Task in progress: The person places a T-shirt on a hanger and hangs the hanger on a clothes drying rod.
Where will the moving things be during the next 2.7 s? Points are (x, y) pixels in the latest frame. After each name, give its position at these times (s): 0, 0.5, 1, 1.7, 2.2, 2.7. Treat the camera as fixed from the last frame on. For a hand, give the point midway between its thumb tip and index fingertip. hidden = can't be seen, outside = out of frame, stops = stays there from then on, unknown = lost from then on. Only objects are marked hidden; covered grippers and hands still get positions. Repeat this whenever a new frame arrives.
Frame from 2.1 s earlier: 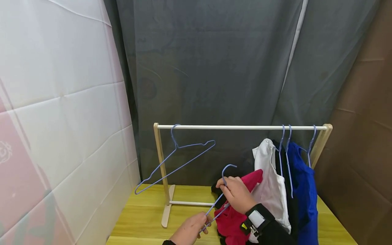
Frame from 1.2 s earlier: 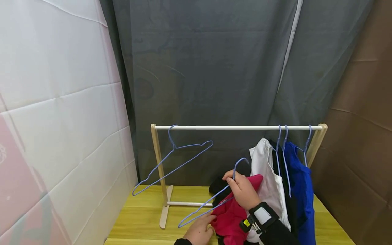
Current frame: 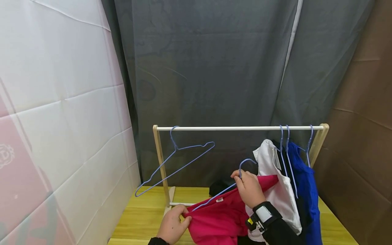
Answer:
blue wire hanger: (239, 182) (233, 185) (226, 191) (227, 190) (222, 189) (227, 177)
red T-shirt: (225, 216) (224, 219) (227, 219) (227, 219) (227, 219) (232, 210)
left hand: (194, 217) (207, 211) (218, 203) (214, 213) (211, 213) (224, 207)
right hand: (238, 177) (231, 181) (224, 186) (234, 182) (245, 179) (237, 169)

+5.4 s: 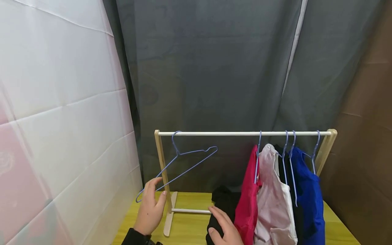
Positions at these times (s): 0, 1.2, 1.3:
right hand: (211, 216) (242, 225) (242, 225)

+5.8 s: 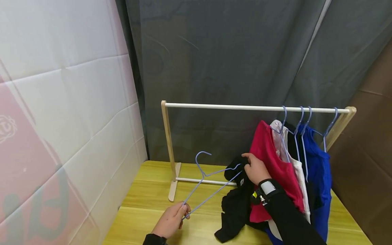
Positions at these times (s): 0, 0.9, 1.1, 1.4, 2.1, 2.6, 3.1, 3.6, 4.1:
blue wire hanger: (205, 178) (215, 178) (217, 177) (222, 173) (227, 166) (227, 171) (238, 168) (243, 167) (247, 166)
black T-shirt: (238, 201) (239, 202) (239, 202) (238, 202) (238, 199) (234, 200) (233, 202) (236, 204) (228, 200)
left hand: (193, 209) (202, 210) (204, 208) (205, 202) (208, 193) (211, 194) (211, 187) (232, 208) (206, 205)
right hand: (250, 159) (254, 158) (256, 156) (248, 158) (241, 161) (229, 171) (237, 165) (242, 163) (246, 163)

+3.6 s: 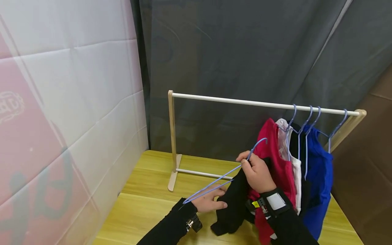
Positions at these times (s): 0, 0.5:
black T-shirt: (236, 199) (228, 194)
left hand: (232, 202) (206, 197)

